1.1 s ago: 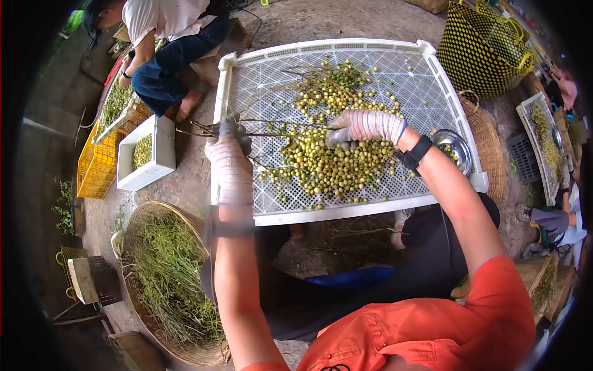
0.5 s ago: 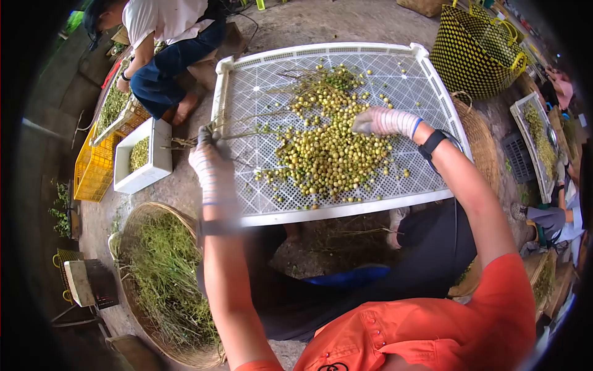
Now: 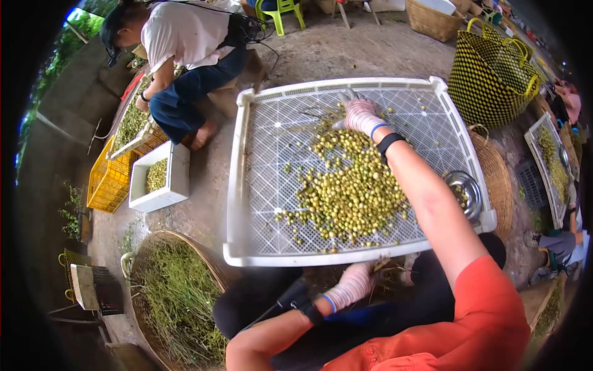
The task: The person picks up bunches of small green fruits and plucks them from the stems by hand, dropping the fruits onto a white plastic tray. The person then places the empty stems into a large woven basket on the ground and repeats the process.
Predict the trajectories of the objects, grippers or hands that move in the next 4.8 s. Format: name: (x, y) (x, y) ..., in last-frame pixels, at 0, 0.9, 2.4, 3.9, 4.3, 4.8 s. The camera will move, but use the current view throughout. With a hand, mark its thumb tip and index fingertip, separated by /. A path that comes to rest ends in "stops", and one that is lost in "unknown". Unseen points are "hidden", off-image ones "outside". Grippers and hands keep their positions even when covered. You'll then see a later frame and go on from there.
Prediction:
twiggy bunch of green fruits: (332, 119) (338, 149) (313, 182) (334, 187) (326, 186) (322, 186)
left hand: (382, 268)/(381, 259) (331, 162)/(319, 154) (280, 163)/(281, 162) (316, 171)/(317, 171) (306, 170)/(307, 170) (301, 169)/(301, 170)
right hand: (337, 126)/(343, 92) (340, 160)/(343, 149) (366, 181)/(368, 173) (350, 191)/(356, 184) (356, 191)/(359, 181) (359, 186)/(371, 184)

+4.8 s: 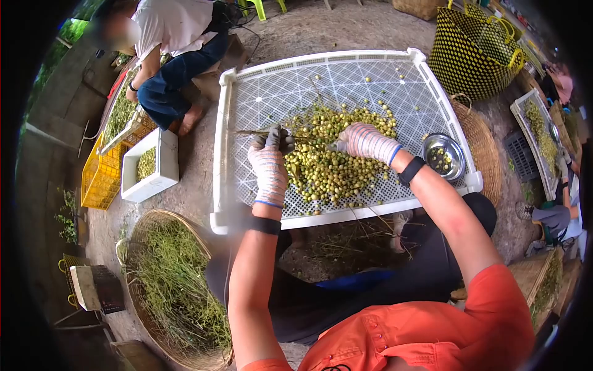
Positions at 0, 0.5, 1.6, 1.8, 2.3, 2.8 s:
twiggy bunch of green fruits: (295, 138) (280, 137) (285, 140) (287, 140) (347, 223) hidden
left hand: (277, 128)/(277, 129) (254, 130)/(257, 129) (265, 133)/(267, 132) (261, 132)/(264, 131) (340, 189)/(345, 190) (363, 228)/(373, 215)
right hand: (336, 146)/(348, 144) (348, 144)/(350, 133) (326, 143)/(322, 125) (318, 155)/(315, 148) (350, 83)/(362, 88) (314, 108)/(331, 103)

